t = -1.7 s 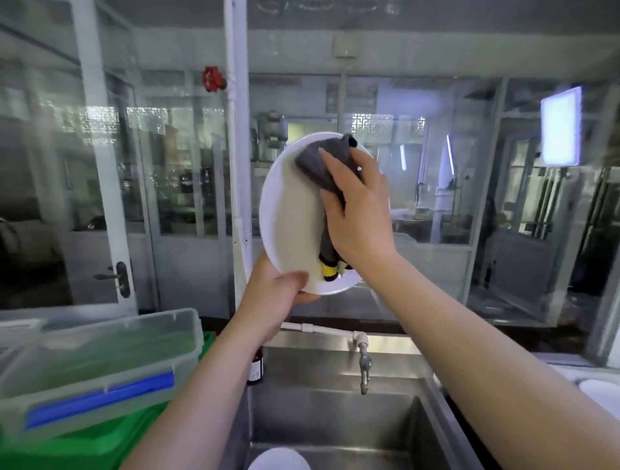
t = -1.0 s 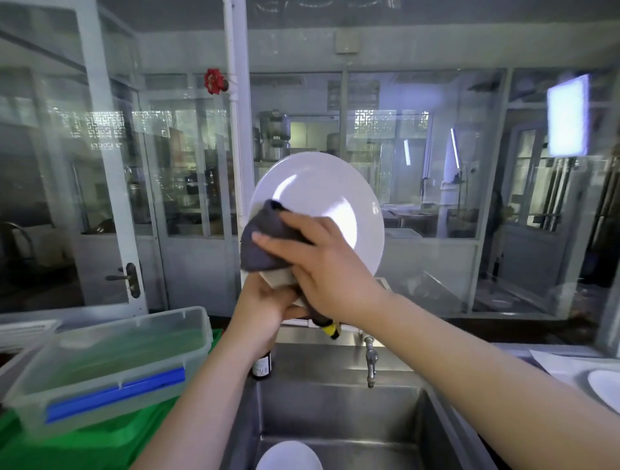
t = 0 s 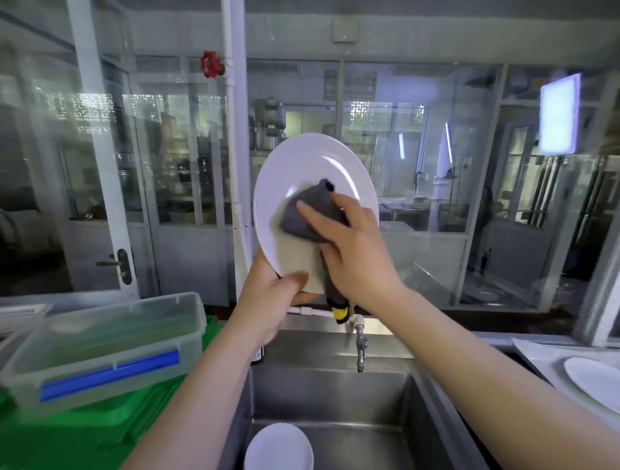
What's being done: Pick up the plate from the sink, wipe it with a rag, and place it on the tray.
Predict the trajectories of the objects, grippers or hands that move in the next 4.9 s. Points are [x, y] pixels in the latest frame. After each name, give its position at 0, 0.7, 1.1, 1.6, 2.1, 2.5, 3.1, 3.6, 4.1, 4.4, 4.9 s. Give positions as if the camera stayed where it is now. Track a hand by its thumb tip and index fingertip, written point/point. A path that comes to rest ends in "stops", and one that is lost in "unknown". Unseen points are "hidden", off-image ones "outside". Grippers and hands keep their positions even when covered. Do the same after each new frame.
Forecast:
white plate: [315, 213] [292, 213] [293, 208] [300, 252] [279, 293] [274, 340] [269, 344] [267, 371] [260, 385] [265, 407] [239, 367]
gray and yellow rag: [317, 223] [322, 273] [325, 270] [350, 270] [317, 318] [329, 384] [272, 406] [292, 396] [263, 397] [270, 361] [294, 401]
left hand: [305, 278]/[307, 238] [245, 236]/[272, 231] [248, 233]/[264, 225] [257, 274]/[267, 262] [233, 328]/[248, 291] [216, 342]/[235, 338] [250, 368]/[258, 354] [251, 392]/[255, 368] [243, 405]/[247, 381] [253, 414]/[261, 400] [210, 390]/[214, 360]
right hand: [327, 235]/[300, 204] [342, 282]/[305, 277] [344, 281]/[312, 258] [352, 251]/[352, 217] [308, 267]/[297, 274] [318, 323]/[318, 319] [267, 425]/[265, 380] [299, 410]/[279, 376] [270, 408]/[251, 376] [270, 353]/[257, 324] [298, 417]/[281, 376]

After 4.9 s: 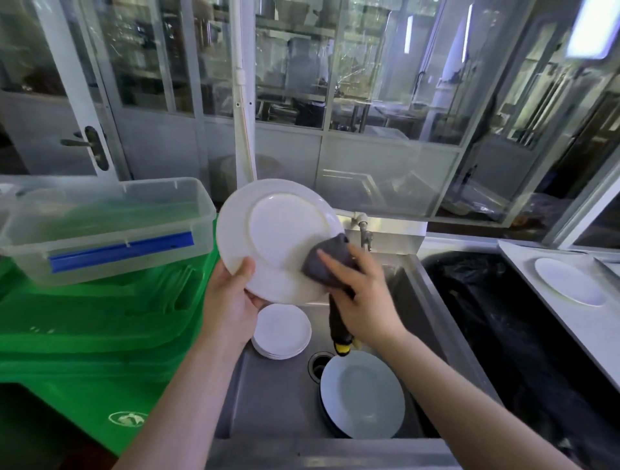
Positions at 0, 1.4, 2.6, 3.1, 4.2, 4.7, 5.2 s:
white plate: [281, 241] [349, 195] [414, 203] [399, 246] [418, 330] [456, 336] [520, 327]
gray and yellow rag: [333, 274] [439, 222] [456, 284] [443, 269] [488, 436] [496, 431] [496, 431]
left hand: [255, 260]/[251, 234] [310, 197]/[318, 180] [378, 216]/[378, 208] [400, 232]/[401, 240] [399, 347]/[406, 322] [429, 343]/[442, 332] [471, 306]/[473, 296]
right hand: [336, 287]/[321, 252] [450, 189]/[451, 180] [472, 212]/[441, 210] [444, 273]/[423, 255] [488, 466]/[482, 430] [503, 367]/[491, 357] [558, 368]/[553, 352]

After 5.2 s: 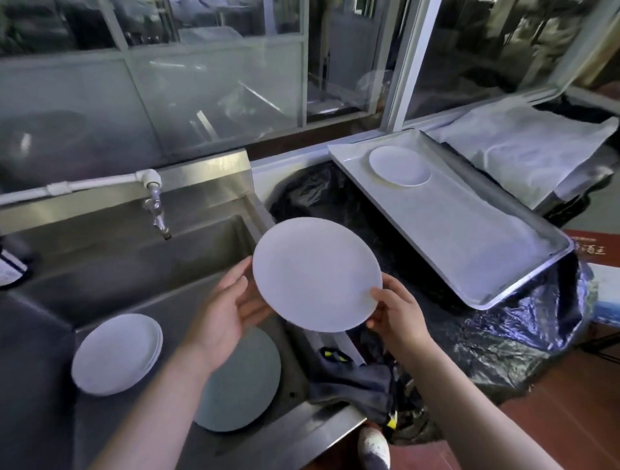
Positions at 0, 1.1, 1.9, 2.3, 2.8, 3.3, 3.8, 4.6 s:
white plate: [317, 273] [403, 162] stops
left hand: [250, 277]/[258, 256] [327, 214]/[332, 202] [340, 219]/[347, 206] [337, 242]/[336, 228] [250, 347]/[247, 310] outside outside outside
right hand: [368, 295]/[360, 280] [424, 177]/[427, 173] [426, 179]/[424, 186] [395, 207]/[388, 203] [312, 303]/[299, 290] [178, 425]/[170, 404] [163, 399]/[164, 402] [134, 369]/[147, 368]

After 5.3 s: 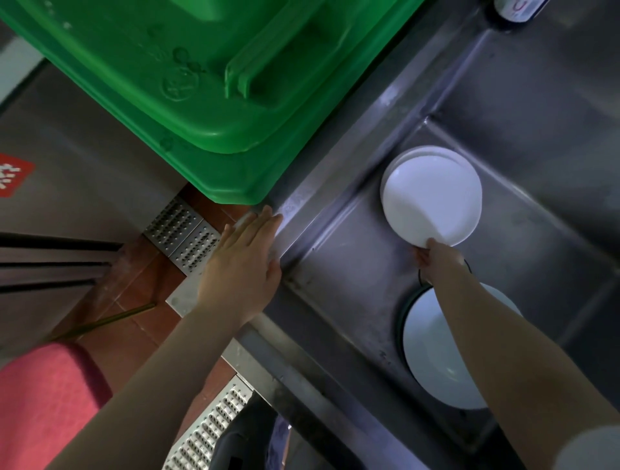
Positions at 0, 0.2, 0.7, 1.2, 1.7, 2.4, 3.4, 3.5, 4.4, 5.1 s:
white plate: [432, 201] [432, 209] [450, 225] [519, 238] hidden hidden hidden outside outside hidden
left hand: [271, 257]/[276, 214] [268, 250]/[276, 208] [282, 246]/[298, 227] [298, 227]/[313, 176] unknown
right hand: [424, 239]/[427, 242] [426, 247]/[426, 246] [461, 273]/[462, 268] [579, 362]/[564, 367] unknown

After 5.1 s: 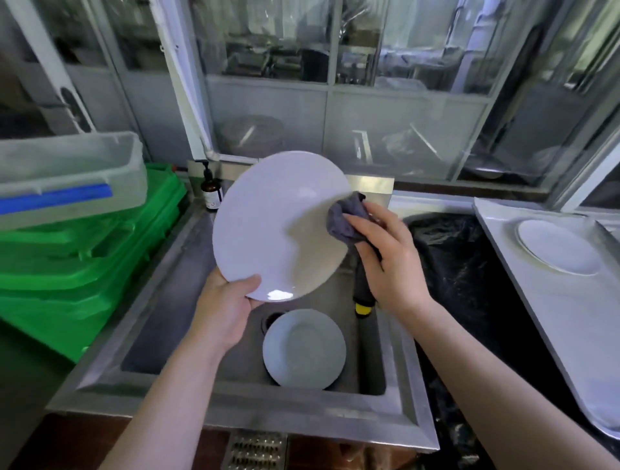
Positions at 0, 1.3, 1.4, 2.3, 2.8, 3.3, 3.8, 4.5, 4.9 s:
white plate: [283, 226] [219, 101] [219, 105] [213, 158] [192, 160] [199, 167] [185, 153] [142, 144] [138, 126]
gray and yellow rag: [353, 235] [262, 147] [293, 118] [249, 158] [216, 172] [204, 114] [213, 100] [127, 193] [201, 187]
left hand: [258, 277]/[258, 246] [185, 140]/[206, 126] [189, 143]/[200, 126] [185, 196]/[197, 174] [183, 211]/[188, 179] [191, 217]/[193, 185] [174, 204]/[177, 171] [103, 200]/[164, 171] [56, 162]/[123, 151]
right hand: [362, 240]/[352, 216] [272, 154]/[244, 134] [298, 130]/[279, 95] [261, 161]/[229, 134] [233, 186]/[187, 156] [206, 116]/[179, 69] [216, 98]/[193, 51] [150, 205]/[95, 201] [218, 193]/[181, 198]

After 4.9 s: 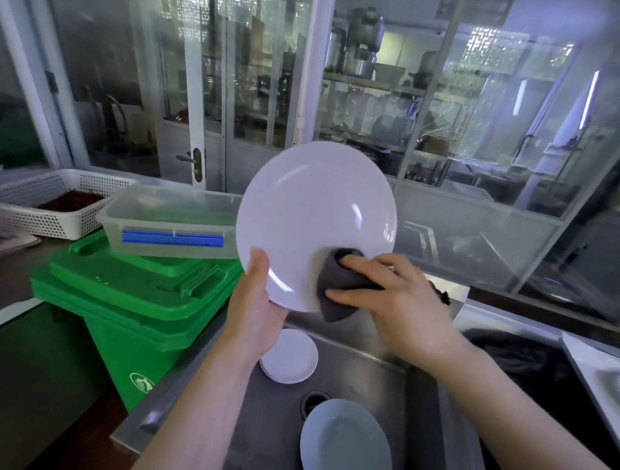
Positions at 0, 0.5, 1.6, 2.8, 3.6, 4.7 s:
white plate: [317, 226] [360, 233] [382, 227] [381, 198] [382, 263] [353, 233]
gray and yellow rag: [349, 283] [412, 245] [422, 285] [446, 266] [399, 224] [398, 236]
left hand: [262, 245]/[290, 237] [314, 246]/[331, 229] [298, 219]/[337, 236] [366, 233]/[369, 214] [375, 273]/[380, 277] [335, 250]/[342, 257]
right hand: [367, 294]/[333, 290] [412, 241]/[424, 203] [437, 225]/[429, 221] [456, 228]/[451, 226] [405, 215]/[388, 182] [400, 244]/[395, 210]

